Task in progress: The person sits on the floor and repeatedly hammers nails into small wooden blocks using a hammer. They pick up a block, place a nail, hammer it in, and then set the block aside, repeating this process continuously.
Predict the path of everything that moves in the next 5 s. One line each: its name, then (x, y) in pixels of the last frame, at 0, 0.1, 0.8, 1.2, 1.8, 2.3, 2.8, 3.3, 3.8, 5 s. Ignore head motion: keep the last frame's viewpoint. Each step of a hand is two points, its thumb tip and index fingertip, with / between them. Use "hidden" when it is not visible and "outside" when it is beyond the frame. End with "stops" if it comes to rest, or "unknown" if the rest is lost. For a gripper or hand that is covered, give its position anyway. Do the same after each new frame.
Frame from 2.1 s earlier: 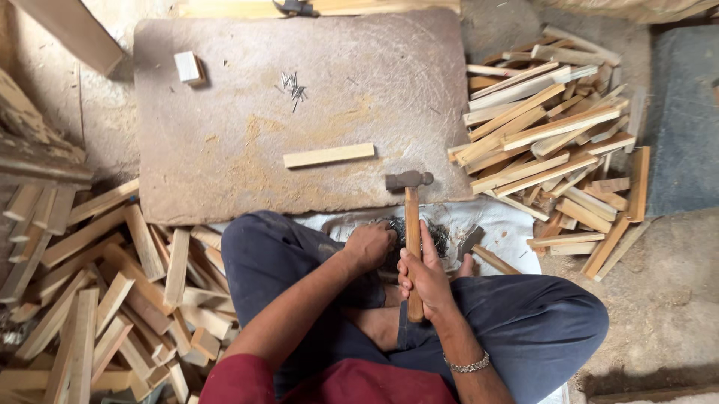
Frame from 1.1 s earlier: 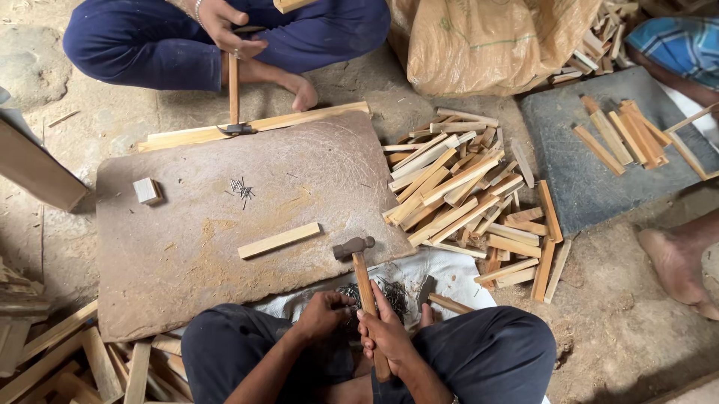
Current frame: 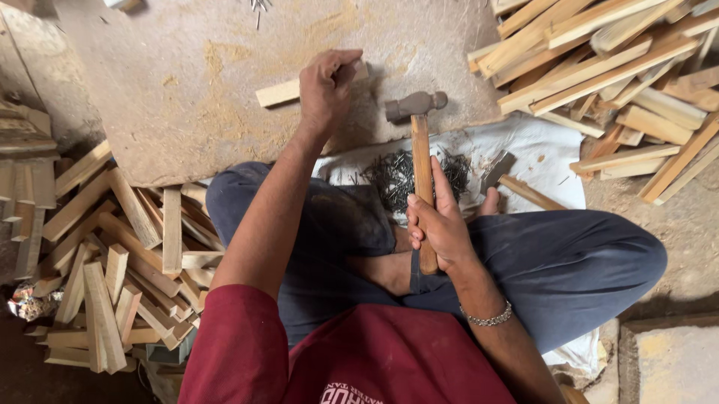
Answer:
ball-peen hammer with wooden handle: (422, 160) (422, 161) (421, 149) (407, 99) (406, 103) (429, 158) stops
left hand: (353, 60)/(358, 58) (355, 61)/(358, 57) (366, 65)/(368, 56) (376, 68)/(344, 24) (360, 72)/(337, 25) (361, 52)/(365, 16) (286, 80)/(266, 74) (356, 90)/(347, 72) (407, 174)/(409, 169) (367, 104)/(372, 96)
right hand: (412, 200)/(433, 158) (412, 200)/(433, 160) (417, 189)/(443, 141) (403, 156)/(419, 104) (403, 162)/(420, 118) (416, 193)/(441, 149) (415, 192)/(442, 148) (418, 193)/(445, 149) (422, 193)/(449, 149) (419, 193)/(443, 146)

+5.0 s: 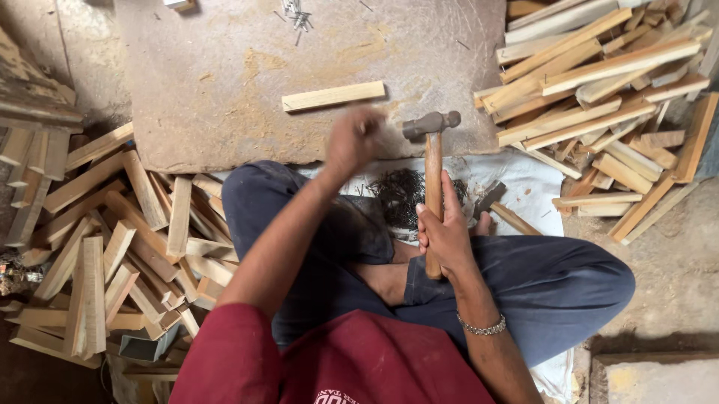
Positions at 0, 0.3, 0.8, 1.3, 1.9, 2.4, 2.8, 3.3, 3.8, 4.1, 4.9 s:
ball-peen hammer with wooden handle: (434, 176) (430, 179) (430, 179) (426, 161) (418, 108) (440, 90) (412, 129) (413, 177) (406, 185) (418, 186) (437, 174)
pale wooden block: (333, 97) (330, 97) (331, 98) (330, 96) (326, 95) (329, 95) (326, 97) (337, 97) outside hidden hidden
left hand: (377, 127)/(383, 121) (365, 85)/(375, 78) (371, 87)/(376, 83) (376, 94)/(378, 66) (384, 95)/(364, 49) (375, 94)/(355, 48) (368, 93)/(355, 46) (333, 103)/(339, 67) (586, 57)/outside (442, 141)/(445, 126) (82, 240)/(81, 234)
right hand: (419, 210)/(444, 171) (416, 211)/(440, 175) (416, 213)/(440, 177) (416, 201)/(442, 158) (408, 163)/(429, 118) (423, 158)/(453, 119) (405, 180)/(423, 137) (403, 205)/(422, 174) (397, 197)/(402, 180) (424, 191)/(415, 200) (429, 196)/(423, 188)

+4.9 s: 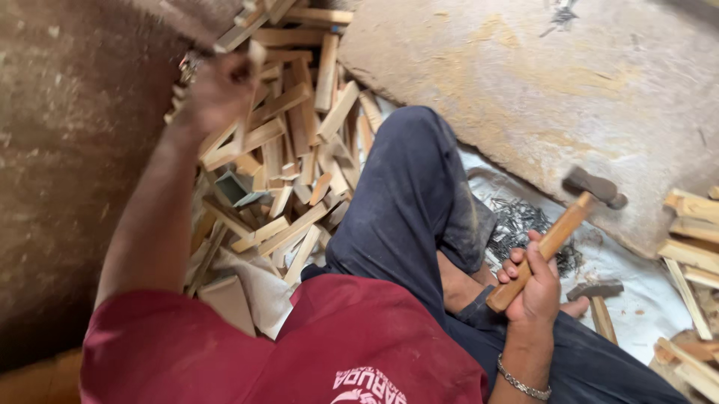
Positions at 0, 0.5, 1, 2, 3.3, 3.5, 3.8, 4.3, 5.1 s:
ball-peen hammer with wooden handle: (558, 233) (542, 229) (544, 232) (576, 204) (562, 244) (563, 244) (563, 233) (580, 175) (570, 211)
wooden block with tan grain: (247, 99) (551, 93) (527, 109) (523, 104) (506, 97) (507, 98) (513, 99) stops
left hand: (256, 80)/(255, 75) (524, 85)/(547, 81) (538, 133)/(531, 141) (508, 235)/(515, 229) (547, 113)/(554, 119) (551, 118)/(556, 120) (554, 127)/(565, 124) (555, 134)/(579, 86) (546, 133)/(580, 99)
right hand: (536, 246)/(533, 235) (519, 246)/(517, 232) (520, 247)/(525, 228) (535, 223)/(560, 215) (529, 257)/(535, 251) (530, 257)/(535, 253) (531, 252)/(546, 242) (544, 208)/(587, 193) (536, 230)/(561, 223)

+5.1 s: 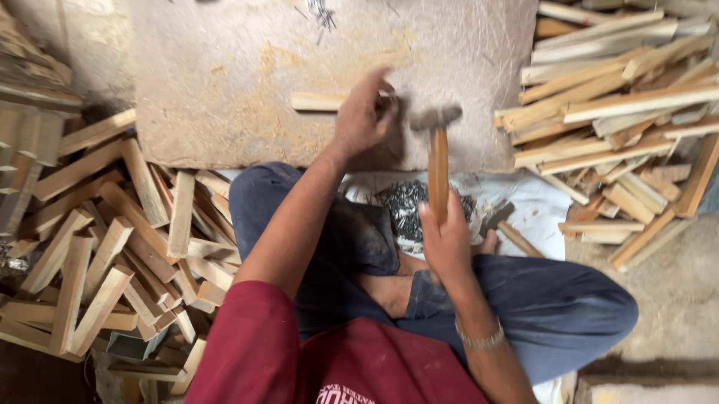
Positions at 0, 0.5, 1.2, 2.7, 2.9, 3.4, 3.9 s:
ball-peen hammer with wooden handle: (438, 171) (441, 195) (439, 197) (458, 190) stops
wooden block with tan grain: (340, 102) (360, 89) (349, 99) (352, 102) (352, 102) (337, 103) (335, 106)
left hand: (387, 108)/(391, 69) (354, 48)/(352, 30) (361, 104)/(362, 97) (413, 205)/(413, 199) (401, 194)/(406, 181) (375, 84)/(384, 86) (379, 87)/(387, 88)
right hand: (423, 202)/(438, 183) (424, 220)/(428, 218) (422, 222)/(426, 222) (440, 217)/(446, 206) (437, 214)/(441, 210) (433, 218)/(435, 210) (434, 221)/(436, 213)

